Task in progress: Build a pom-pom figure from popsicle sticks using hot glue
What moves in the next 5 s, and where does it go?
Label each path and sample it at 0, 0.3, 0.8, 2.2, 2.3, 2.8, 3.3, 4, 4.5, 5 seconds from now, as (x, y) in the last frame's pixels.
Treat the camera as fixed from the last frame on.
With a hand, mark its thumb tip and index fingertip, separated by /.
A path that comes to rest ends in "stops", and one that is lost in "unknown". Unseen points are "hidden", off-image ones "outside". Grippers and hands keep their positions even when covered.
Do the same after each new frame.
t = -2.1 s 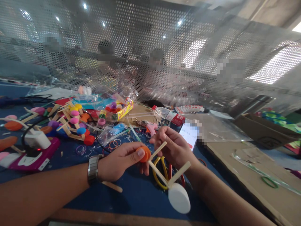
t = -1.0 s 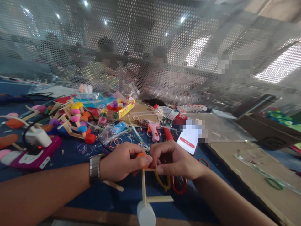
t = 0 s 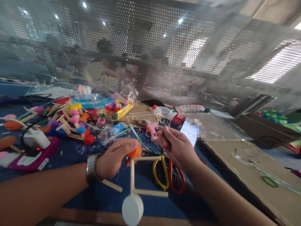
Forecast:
popsicle stick frame with orange and white caps: (133, 176) (130, 168) (129, 166) (132, 166) (131, 164) (131, 153) (134, 152) (139, 155) (145, 164) (145, 163)
left hand: (141, 140)/(134, 159) (135, 134)/(129, 149) (133, 132)/(128, 148) (135, 133)/(130, 149) (135, 132)/(129, 147) (128, 125)/(126, 142) (129, 125)/(128, 143) (133, 128)/(135, 145) (144, 136)/(142, 152) (139, 138)/(143, 149)
right hand: (161, 127)/(157, 132) (172, 131)/(163, 152) (160, 175)/(153, 176) (151, 146)/(150, 149) (153, 143)/(153, 146) (160, 131)/(158, 134) (167, 129)/(168, 136) (148, 143)/(149, 138) (144, 158)/(146, 158) (150, 139)/(155, 145)

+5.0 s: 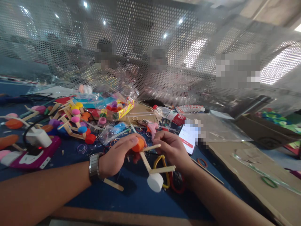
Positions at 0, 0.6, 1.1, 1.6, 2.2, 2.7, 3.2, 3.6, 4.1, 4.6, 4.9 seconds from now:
popsicle stick frame with orange and white caps: (146, 162) (151, 162) (147, 144) (143, 135) (146, 135) (146, 135) (145, 139) (140, 132) (138, 130) (137, 128) (141, 133)
left hand: (141, 138)/(144, 148) (138, 147)/(145, 148) (131, 139)/(136, 137) (130, 133)/(132, 131) (143, 138)/(137, 133) (144, 140)/(140, 135) (147, 143)/(142, 147) (140, 135)/(137, 140) (138, 133)/(134, 140) (136, 131)/(132, 140) (141, 136)/(136, 140)
right hand: (151, 139)/(156, 145) (155, 130)/(150, 129) (162, 125)/(155, 133) (174, 134)/(154, 128) (160, 135)/(155, 128) (159, 134)/(155, 128) (165, 136)/(157, 126) (153, 139)/(149, 143) (156, 141)/(151, 130) (165, 130)/(158, 124) (160, 135)/(151, 133)

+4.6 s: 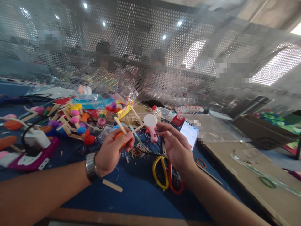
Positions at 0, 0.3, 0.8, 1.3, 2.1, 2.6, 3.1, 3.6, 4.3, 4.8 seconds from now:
popsicle stick frame with orange and white caps: (136, 129) (140, 134) (138, 131) (135, 129) (140, 135) (137, 130) (141, 136) (141, 134) (134, 129) (139, 132)
left hand: (135, 132)/(131, 141) (139, 137)/(135, 141) (138, 134)/(133, 141) (137, 131)/(131, 138) (138, 137)/(136, 142) (134, 133)/(134, 137) (139, 138)/(138, 141) (139, 137)/(139, 141) (135, 132)/(132, 139) (140, 135)/(134, 142)
right hand: (164, 131)/(157, 125) (158, 136)/(150, 134) (169, 129)/(163, 135) (164, 134)/(160, 137) (147, 156)/(148, 167) (152, 153)/(137, 151) (151, 163)/(143, 170) (149, 165)/(143, 170) (155, 157)/(143, 146) (168, 131)/(164, 144)

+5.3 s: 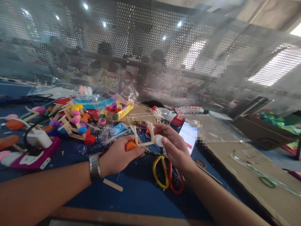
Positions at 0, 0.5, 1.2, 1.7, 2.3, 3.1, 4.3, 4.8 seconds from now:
popsicle stick frame with orange and white caps: (145, 144) (145, 141) (143, 144) (142, 140) (139, 142) stops
left hand: (147, 147)/(140, 150) (144, 141)/(138, 141) (140, 136)/(137, 137) (138, 137)/(135, 130) (130, 128)/(133, 129) (135, 133)/(130, 146) (141, 143)/(135, 155) (145, 147)/(139, 155)
right hand: (162, 136)/(154, 126) (146, 144)/(148, 138) (146, 141)/(147, 137) (146, 142)/(148, 141) (144, 147)/(146, 142) (145, 135)/(143, 129) unknown

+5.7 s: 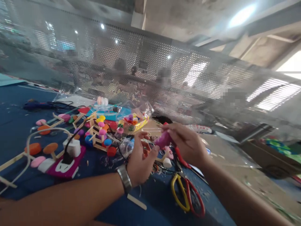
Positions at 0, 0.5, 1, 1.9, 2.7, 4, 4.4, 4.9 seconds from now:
small plastic bag of purple clay: (163, 140) (161, 159) (163, 164) (170, 169) (170, 168) (172, 178) (176, 180) (177, 181)
left hand: (159, 146)/(149, 136) (164, 153)/(160, 153) (167, 150)/(161, 155) (175, 169)/(163, 175) (169, 167)/(161, 178) (181, 170)/(166, 183) (186, 170)/(168, 184) (186, 168)/(166, 183)
right hand: (168, 130)/(159, 129) (171, 157)/(164, 152) (174, 162)/(170, 169) (173, 173)/(177, 181) (175, 174)/(183, 185) (176, 177)/(177, 188) (178, 174)/(180, 189) (177, 175)/(181, 188)

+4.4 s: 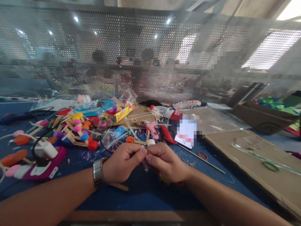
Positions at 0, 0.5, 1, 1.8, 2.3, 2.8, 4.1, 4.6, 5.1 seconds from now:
small plastic bag of purple clay: (145, 161) (146, 161) (147, 157) (140, 155) (137, 148) (137, 148) (137, 147) (137, 150) (137, 146)
left hand: (152, 149)/(141, 167) (151, 148)/(139, 166) (148, 150)/(135, 163) (154, 165)/(152, 145) (148, 154)/(147, 136) (152, 156)/(148, 139) (149, 152)/(148, 140) (149, 157)/(148, 139) (147, 147)/(145, 147)
right hand: (144, 156)/(152, 168) (145, 156)/(152, 168) (150, 153)/(161, 165) (145, 154)/(156, 165) (141, 154)/(146, 152) (144, 149)/(147, 153) (141, 150)/(147, 154) (149, 156)/(145, 147) (145, 149)/(147, 151)

